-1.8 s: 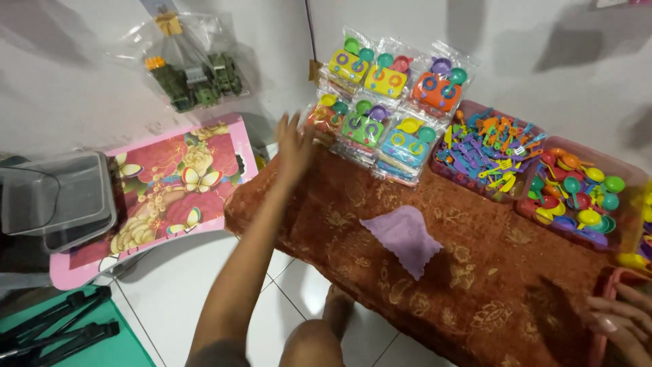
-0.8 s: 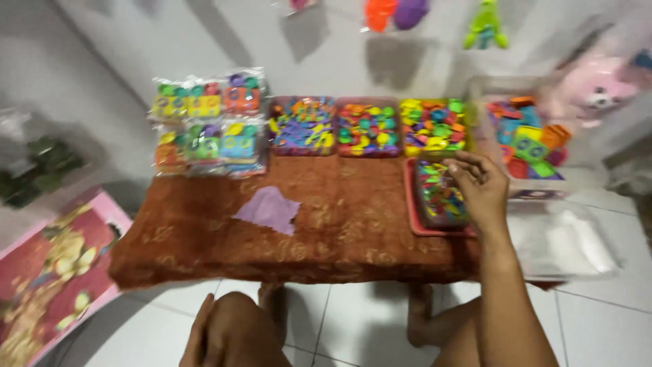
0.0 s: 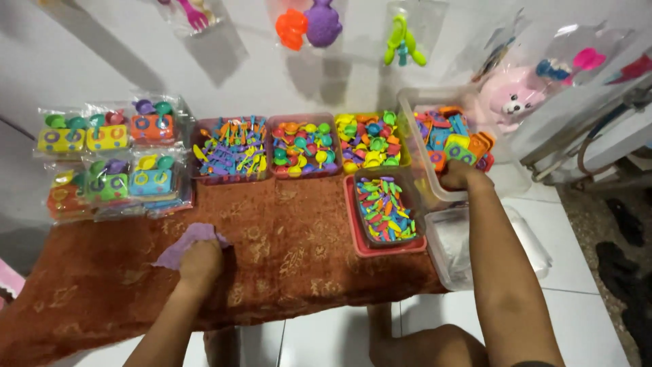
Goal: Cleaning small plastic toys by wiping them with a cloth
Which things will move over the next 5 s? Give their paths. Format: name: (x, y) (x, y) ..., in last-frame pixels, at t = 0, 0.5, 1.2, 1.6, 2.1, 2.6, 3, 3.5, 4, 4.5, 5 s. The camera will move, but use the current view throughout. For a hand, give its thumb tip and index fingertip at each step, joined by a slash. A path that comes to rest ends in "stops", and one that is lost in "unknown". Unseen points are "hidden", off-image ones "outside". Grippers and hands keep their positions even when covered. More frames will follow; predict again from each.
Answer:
purple and white cloth: (188, 245) (237, 223) (247, 218) (276, 219) (251, 212) (255, 205) (250, 215) (260, 233) (237, 229) (231, 234) (221, 240)
red toy stove: hidden (445, 156) (269, 221) (281, 223) (239, 225) (249, 224) (247, 226) hidden hidden hidden hidden
left hand: (213, 253)/(210, 254) (211, 214)/(209, 205) (268, 216)/(256, 208) (269, 225)/(233, 203) (216, 211)/(242, 185) (228, 207)/(245, 182) (232, 208)/(245, 183) (243, 206)/(261, 206) (244, 219)/(256, 215) (213, 248)/(221, 238) (215, 259)/(216, 246)
right hand: (442, 187)/(446, 180) (460, 150)/(462, 143) (318, 205)/(314, 207) (294, 223)/(305, 207) (254, 228)/(263, 255) (262, 234)/(257, 228) (251, 238)/(259, 254) (302, 208)/(302, 209) (265, 244)/(251, 204) (262, 241)/(249, 216) (265, 244)/(241, 222)

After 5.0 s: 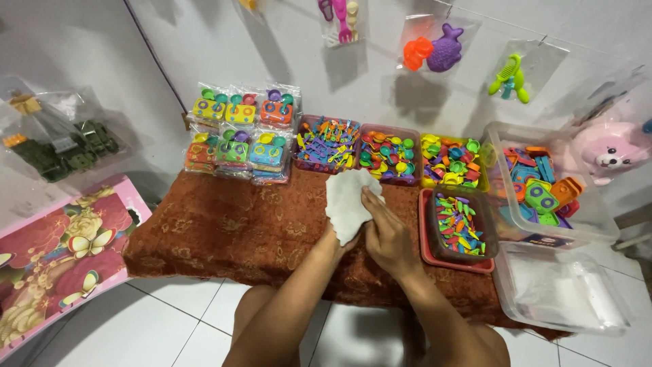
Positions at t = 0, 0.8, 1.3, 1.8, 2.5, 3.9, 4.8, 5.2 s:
purple and white cloth: (348, 203) (349, 207) (353, 204) (361, 198) (360, 200) (373, 197) (390, 200) (381, 195)
red toy stove: hidden hidden hidden hidden hidden (359, 200) (371, 197) (368, 204)
left hand: (312, 228)/(310, 218) (374, 210)/(365, 193) (368, 192)/(362, 187) (349, 184)/(362, 190) (344, 188)/(356, 187) (348, 181)/(366, 187) (379, 216)/(375, 175) (381, 222)/(377, 183)
right hand: (373, 218)/(361, 195) (365, 224)/(360, 194) (365, 223)/(358, 199) (370, 221)/(363, 191) (368, 220)/(360, 190) (376, 210)/(372, 187) (394, 212)/(387, 224) (392, 216)/(385, 187)

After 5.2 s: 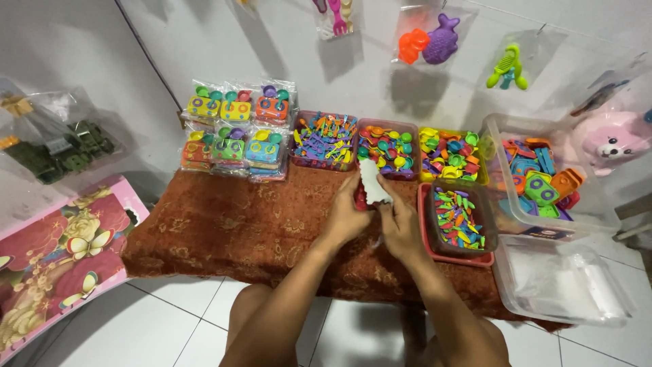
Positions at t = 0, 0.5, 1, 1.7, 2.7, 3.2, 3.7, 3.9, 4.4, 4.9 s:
purple and white cloth: (374, 186) (379, 191) (363, 192) (354, 206) (365, 189) (363, 193) (361, 200) (361, 198) (373, 199) (350, 207)
red toy stove: (362, 196) (365, 201) (350, 198) hidden (356, 200) (352, 197) (346, 191) (351, 201) (355, 191) (343, 185)
left hand: (375, 213)/(370, 174) (371, 211)/(372, 174) (342, 183)/(357, 175) (337, 172)/(353, 176) (349, 181)/(368, 188) (346, 183)/(361, 185) (332, 174)/(348, 179) (344, 180)/(357, 186) (349, 179)/(367, 188) (329, 167)/(348, 172)
right hand: (385, 206)/(378, 177) (382, 210)/(379, 182) (372, 210)/(357, 180) (368, 222)/(344, 198) (374, 209)/(364, 177) (369, 208)/(361, 179) (370, 214)/(357, 183) (369, 212)/(357, 182) (378, 207)/(369, 178) (353, 224)/(342, 193)

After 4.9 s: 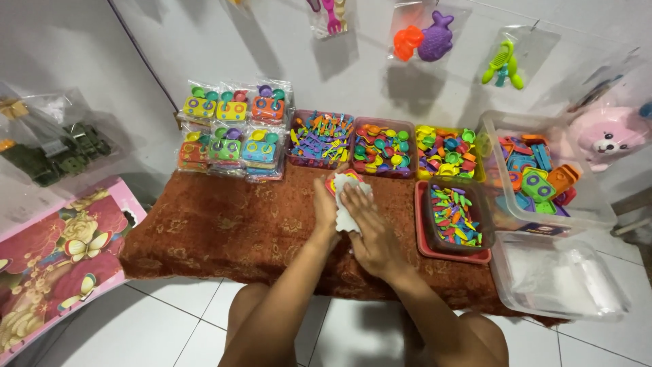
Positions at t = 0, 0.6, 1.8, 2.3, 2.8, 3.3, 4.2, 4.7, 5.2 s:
purple and white cloth: (347, 206) (370, 214) (363, 213) (369, 210) (347, 208) (365, 207) (365, 209) (393, 208) (398, 220)
red toy stove: (340, 185) (356, 192) (353, 184) (357, 188) (337, 186) (345, 186) (365, 196) (375, 201) (368, 199)
left hand: (326, 166)/(345, 171) (340, 172)/(351, 185) (345, 166)/(362, 180) (341, 170)/(354, 184) (316, 168)/(343, 163) (320, 167)/(342, 169) (359, 177)/(364, 173) (366, 180)/(376, 185) (363, 180)/(372, 185)
right hand: (351, 223)/(340, 192) (375, 198)/(368, 174) (374, 207)/(363, 192) (373, 209)/(368, 186) (356, 223)/(340, 192) (375, 212)/(360, 178) (373, 213)/(361, 182) (396, 194)/(400, 183) (390, 189)/(397, 190)

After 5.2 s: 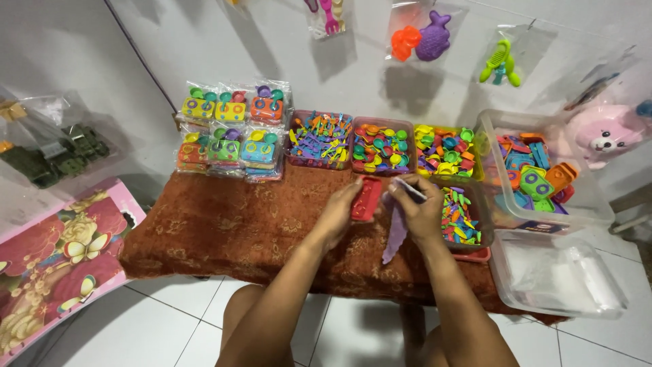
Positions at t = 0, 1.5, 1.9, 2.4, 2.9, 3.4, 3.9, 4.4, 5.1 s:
purple and white cloth: (396, 219) (371, 223) (371, 221) (368, 217) (366, 220) (366, 224) (369, 229) (359, 209) (362, 225)
red toy stove: (367, 199) (361, 201) (363, 199) (360, 196) (359, 193) (359, 195) (359, 194) (356, 188) (360, 192)
left hand: (361, 179)/(371, 185) (361, 182)/(374, 179) (363, 184)/(375, 181) (351, 179)/(363, 191) (348, 178)/(358, 194) (350, 177)/(359, 192) (350, 178)/(361, 190) (345, 175)/(360, 183) (352, 178)/(364, 187)
right hand: (388, 188)/(396, 190) (377, 198)/(372, 188) (376, 196)/(376, 186) (368, 206)/(363, 195) (369, 208)/(360, 196) (374, 207)/(367, 193) (370, 205)/(362, 194) (363, 211)/(353, 203) (363, 202)/(361, 196)

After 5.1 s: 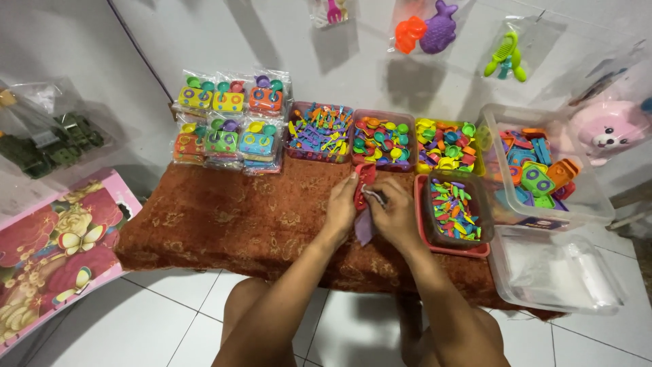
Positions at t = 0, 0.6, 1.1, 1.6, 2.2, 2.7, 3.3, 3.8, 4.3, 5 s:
purple and white cloth: (365, 219) (369, 224) (363, 226) (365, 229) (364, 226) (356, 223) (363, 214) (372, 228) (367, 227) (383, 214)
red toy stove: (364, 186) (362, 188) (353, 180) (352, 181) (356, 180) (356, 178) (355, 180) (363, 190) (362, 195) (370, 203)
left hand: (356, 172)/(367, 181) (354, 171)/(366, 184) (344, 168)/(357, 174) (341, 167)/(355, 177) (347, 166)/(361, 178) (348, 171)/(362, 172) (346, 172)/(352, 153) (353, 175)/(363, 165) (354, 180)/(365, 172) (369, 186)/(376, 180)
right hand: (366, 196)/(365, 190) (371, 197)/(362, 189) (363, 206)/(357, 200) (369, 200)/(364, 195) (365, 200)/(358, 194) (358, 200)/(353, 194) (363, 203)/(358, 196) (370, 196)/(369, 189) (370, 200)/(366, 194) (380, 195)/(383, 185)

